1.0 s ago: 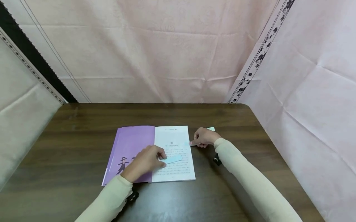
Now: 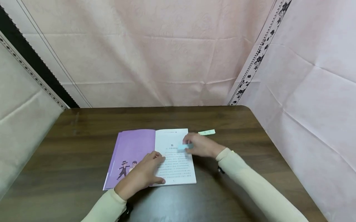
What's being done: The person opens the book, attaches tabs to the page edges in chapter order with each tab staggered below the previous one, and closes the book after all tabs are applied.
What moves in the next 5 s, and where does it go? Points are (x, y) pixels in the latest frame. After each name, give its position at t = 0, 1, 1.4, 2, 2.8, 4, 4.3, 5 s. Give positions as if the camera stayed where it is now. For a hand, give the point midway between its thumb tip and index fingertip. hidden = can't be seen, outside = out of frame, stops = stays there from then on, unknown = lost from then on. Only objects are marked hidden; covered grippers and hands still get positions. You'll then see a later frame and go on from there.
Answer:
blue sticky tab pad: (186, 147) (201, 128) stops
single blue sticky tab: (194, 146) (194, 146) (194, 146) (115, 133) (112, 149) stops
left hand: (163, 171) (162, 180) (163, 177) (143, 182) (163, 180) (158, 184) (165, 199) (164, 183)
right hand: (183, 148) (195, 131) (199, 144) (155, 162) (157, 157) (158, 158) (155, 160) (155, 156)

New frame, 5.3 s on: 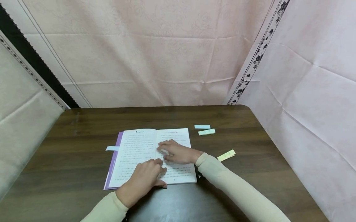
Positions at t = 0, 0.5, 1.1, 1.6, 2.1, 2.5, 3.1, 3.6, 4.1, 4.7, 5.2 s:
left hand: (163, 182) (163, 181) (163, 174) (154, 185) (165, 184) (160, 180) (162, 181) (166, 179) (163, 167) (161, 165) (156, 140)
right hand: (159, 153) (173, 136) (187, 130) (157, 157) (156, 160) (158, 156) (160, 154) (185, 139) (178, 136) (174, 134) (159, 150)

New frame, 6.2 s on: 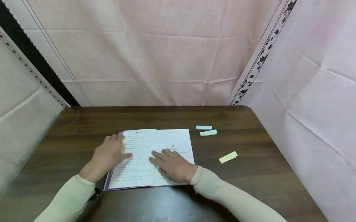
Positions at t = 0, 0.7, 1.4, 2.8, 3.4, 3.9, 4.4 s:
green sticky tab pad: (209, 133) (206, 134) (200, 138) (175, 162) stops
single green sticky tab: hidden hidden hidden hidden (184, 157) (196, 153) (199, 153)
left hand: (128, 150) (161, 157) unknown
right hand: (153, 164) (197, 136) (197, 140) (172, 162) (182, 155) (193, 154) (197, 151)

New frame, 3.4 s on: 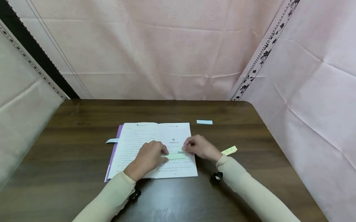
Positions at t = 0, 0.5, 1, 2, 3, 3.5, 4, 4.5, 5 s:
green sticky tab pad: (175, 157) (176, 156) (176, 156) (195, 140) (207, 135) stops
single green sticky tab: (184, 152) (196, 148) (199, 149) (198, 149) (164, 118) (111, 154) stops
left hand: (166, 158) (166, 158) (167, 159) (166, 171) (156, 164) (166, 190) (161, 169) (164, 171) (164, 171)
right hand: (182, 150) (192, 149) (197, 146) (194, 142) (186, 142) (156, 155) (160, 148) (176, 132) (176, 133)

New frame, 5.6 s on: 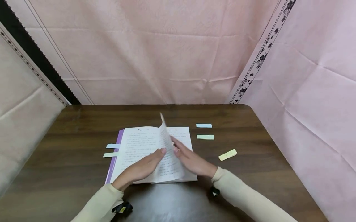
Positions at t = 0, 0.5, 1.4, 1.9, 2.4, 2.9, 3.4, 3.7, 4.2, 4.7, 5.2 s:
left hand: (164, 149) (162, 147) (134, 152) (161, 157) (161, 157) (163, 156) (163, 156) (163, 158) (163, 140) (137, 143) (150, 156)
right hand: (170, 141) (161, 153) (175, 139) (175, 139) (178, 138) (182, 140) (180, 142) (179, 138) (165, 146) (168, 149) (173, 150)

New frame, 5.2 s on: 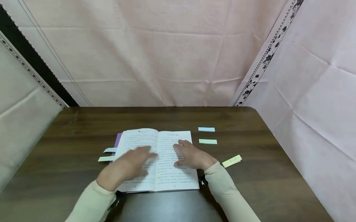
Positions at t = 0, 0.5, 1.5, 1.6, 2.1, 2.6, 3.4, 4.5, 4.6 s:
left hand: (149, 162) (159, 164) (160, 163) (160, 163) (160, 163) (159, 164) (159, 164) (125, 153) (123, 155)
right hand: (173, 155) (176, 152) (178, 144) (178, 142) (177, 140) (177, 140) (176, 141) (169, 153) (174, 149)

